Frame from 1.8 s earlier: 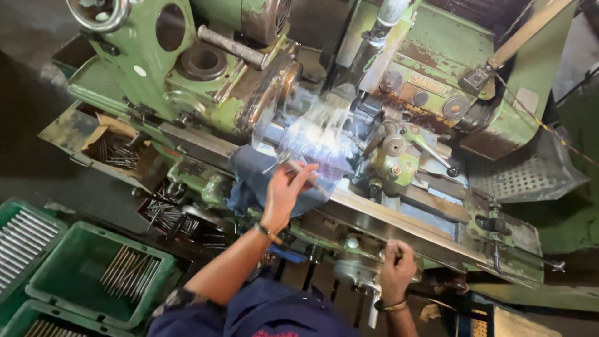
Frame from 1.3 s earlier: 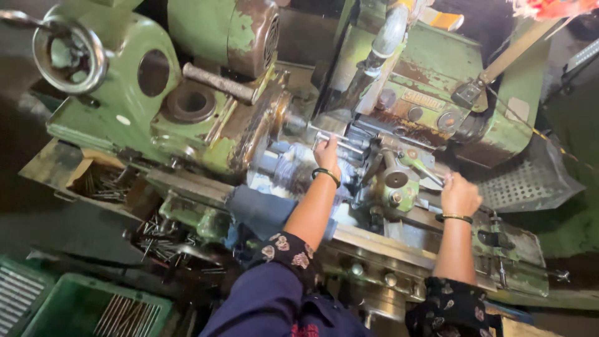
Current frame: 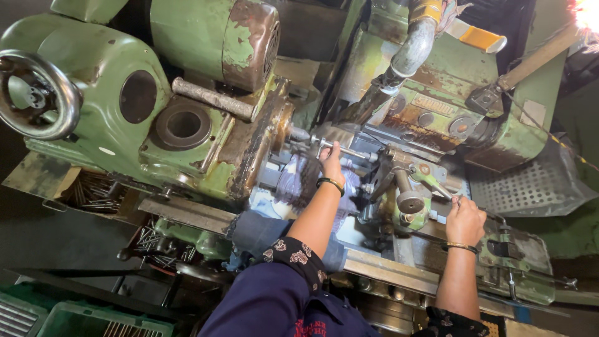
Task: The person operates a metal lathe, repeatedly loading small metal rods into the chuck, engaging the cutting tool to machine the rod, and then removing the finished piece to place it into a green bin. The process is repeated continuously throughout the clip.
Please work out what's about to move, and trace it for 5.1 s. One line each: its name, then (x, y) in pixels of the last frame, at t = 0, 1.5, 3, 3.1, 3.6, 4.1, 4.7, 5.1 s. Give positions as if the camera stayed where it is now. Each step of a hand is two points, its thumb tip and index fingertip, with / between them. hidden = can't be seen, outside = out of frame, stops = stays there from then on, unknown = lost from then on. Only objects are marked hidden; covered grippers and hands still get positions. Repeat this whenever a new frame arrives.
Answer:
steel rod: (352, 153) (341, 160) (336, 164) (337, 168) (353, 214) (353, 292) (267, 317) (184, 329)
steel rod: (341, 159) (338, 144) (339, 147) (340, 148) (345, 151) (345, 151) hidden hidden
metal drive dog clamp: (314, 139) hidden hidden hidden (366, 202) (376, 308) (265, 334) outside
tailstock lever with black knob: (437, 186) (431, 189) (442, 187) (447, 190) (438, 174) stops
left hand: (335, 142)/(337, 147) (329, 136)/(329, 141) (327, 141)/(329, 143) (326, 139)/(328, 143) (362, 193)/(361, 179) (359, 309)/(356, 278) (280, 314)/(268, 308) (206, 323)/(186, 323)
right hand: (454, 199)/(459, 202) (444, 205)/(448, 212) (459, 206)/(461, 197) (473, 211)/(474, 203) (449, 297)/(453, 291) (436, 283)/(428, 278) (295, 296)/(282, 296) (223, 305)/(216, 318)

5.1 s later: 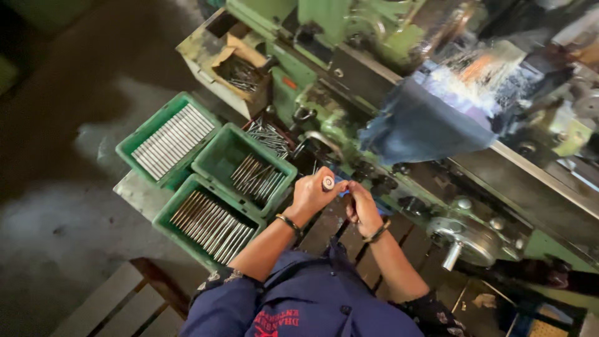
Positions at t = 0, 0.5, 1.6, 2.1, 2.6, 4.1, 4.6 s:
steel rod: (328, 183) (290, 174) (279, 186) hidden hidden hidden hidden
steel rod: hidden hidden hidden hidden (212, 199) (397, 195) (427, 214)
metal drive dog clamp: (329, 183) (292, 172) (358, 196) (327, 187) (327, 185) (426, 229) (436, 217)
left hand: (346, 185)/(329, 181) (306, 166)/(303, 175) (282, 188)/(286, 179) (227, 234)/(225, 231) (221, 196)/(214, 199) (435, 213)/(428, 214) (447, 214)/(435, 221)
right hand: (353, 184)/(342, 193) (315, 175)/(315, 177) (369, 202)/(367, 202) (340, 190)/(340, 190) (344, 190)/(341, 189) (443, 232)/(429, 237) (455, 234)/(462, 228)

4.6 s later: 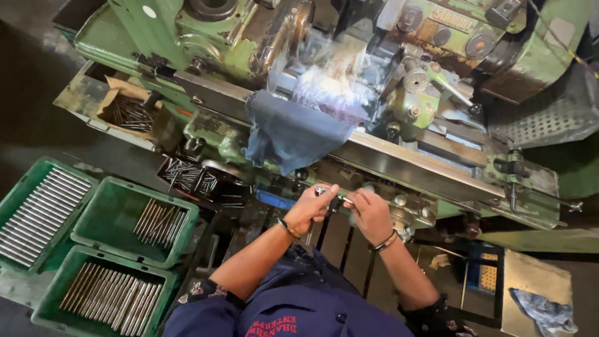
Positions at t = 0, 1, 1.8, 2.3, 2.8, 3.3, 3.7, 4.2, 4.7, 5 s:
steel rod: (319, 193) (325, 212) (340, 192) (293, 219) (290, 185) (361, 61) (352, 78) (346, 84) stops
metal drive dog clamp: (327, 193) (335, 205) (348, 195) (275, 208) (273, 161) (344, 23) (332, 45) stops
tailstock lever with black knob: (455, 93) (455, 93) (455, 93) (455, 93) (455, 93) (439, 94) (432, 100) stops
left hand: (335, 187)/(328, 197) (346, 197)/(339, 200) (358, 195)/(350, 191) (283, 206)/(286, 206) (287, 178)/(284, 168) (355, 52)/(354, 54) (344, 64)/(345, 73) stops
right hand: (346, 203)/(349, 197) (352, 202)/(359, 198) (366, 198)/(371, 195) (369, 205)/(370, 201) (396, 187)/(393, 179) (459, 103)/(463, 104) (448, 112)/(454, 115) stops

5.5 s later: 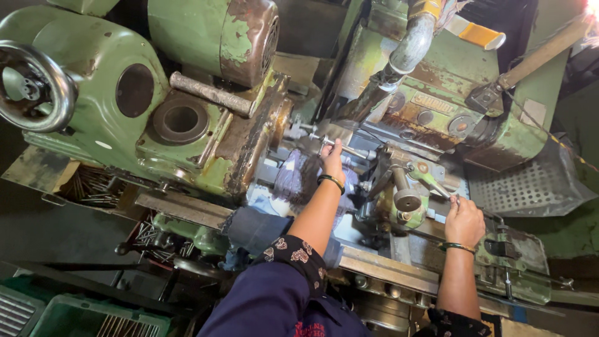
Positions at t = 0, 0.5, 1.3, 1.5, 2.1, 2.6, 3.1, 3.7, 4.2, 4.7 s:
steel rod: (349, 149) (339, 155) (329, 159) (327, 162) (334, 156) (340, 169) (436, 274) (367, 335) outside outside
steel rod: (340, 156) (339, 140) (331, 145) (334, 146) (337, 142) (340, 146) (340, 143) (340, 143) hidden hidden
metal drive dog clamp: (325, 140) (316, 131) (307, 135) (311, 134) (316, 132) (319, 137) (319, 137) (319, 137) hidden hidden
metal drive dog clamp: (313, 133) hidden hidden hidden hidden hidden (347, 216) (327, 290) (257, 309) (189, 324)
tailstock lever with black knob: (435, 184) (429, 186) (430, 189) (431, 189) (435, 184) (444, 193) (443, 181) stops
left hand: (337, 140)/(337, 144) (330, 133)/(331, 137) (323, 136)/(321, 139) (324, 136)/(324, 137) (323, 138)/(324, 138) (323, 134)/(324, 136) (361, 218)/(361, 213) (341, 302)/(335, 282) (270, 315)/(256, 315) (198, 322)/(181, 331)
right hand: (452, 199)/(457, 201) (445, 204)/(449, 212) (447, 204)/(451, 209) (446, 204)/(449, 211) (449, 202)/(453, 211) (480, 221)/(478, 214) (429, 294)/(433, 289) (382, 285)/(380, 284) (283, 294)/(270, 304) (219, 304)/(213, 315)

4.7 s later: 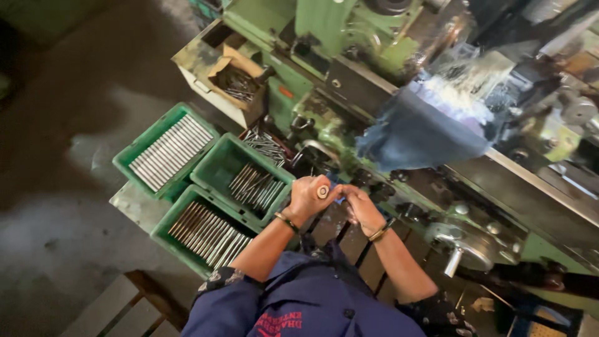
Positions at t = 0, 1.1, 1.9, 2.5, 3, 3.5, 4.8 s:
steel rod: (322, 192) (281, 188) hidden hidden hidden hidden hidden
steel rod: hidden hidden hidden (215, 235) (298, 188) (361, 201) (412, 250)
metal drive dog clamp: (324, 192) (337, 184) (324, 177) (326, 182) (338, 180) (367, 197) (435, 229)
left hand: (341, 186)/(325, 188) (288, 195)/(289, 181) (232, 246)/(228, 244) (215, 232)/(215, 232) (290, 153)/(304, 158) (358, 176)/(375, 190) (421, 200)/(432, 228)
right hand: (347, 188)/(338, 195) (349, 190)/(349, 190) (337, 180)/(336, 182) (340, 186)/(338, 187) (355, 191)/(353, 189) (380, 209)/(379, 206) (456, 245)/(463, 239)

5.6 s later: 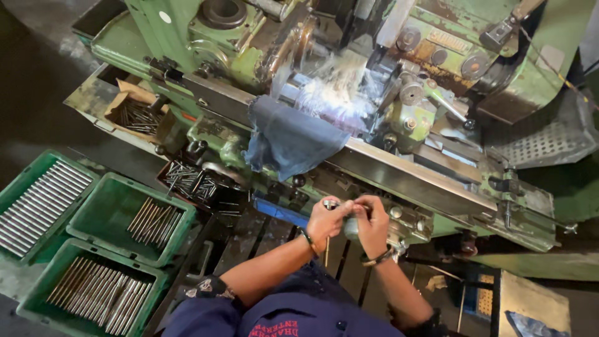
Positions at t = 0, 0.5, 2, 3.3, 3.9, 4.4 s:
steel rod: hidden hidden (353, 67) (360, 96) stops
steel rod: (328, 239) (335, 225) (348, 101) stops
metal drive dog clamp: (331, 204) (340, 198) (327, 76) (337, 90) stops
tailstock lever with black knob: (449, 109) (449, 109) (446, 123) (440, 142) stops
left hand: (349, 203)/(341, 209) (357, 202)/(347, 202) (341, 90)/(342, 92) (349, 87)/(351, 93) stops
right hand: (356, 204)/(359, 201) (365, 202)/(369, 200) (466, 142)/(465, 137) (450, 134)/(455, 136) stops

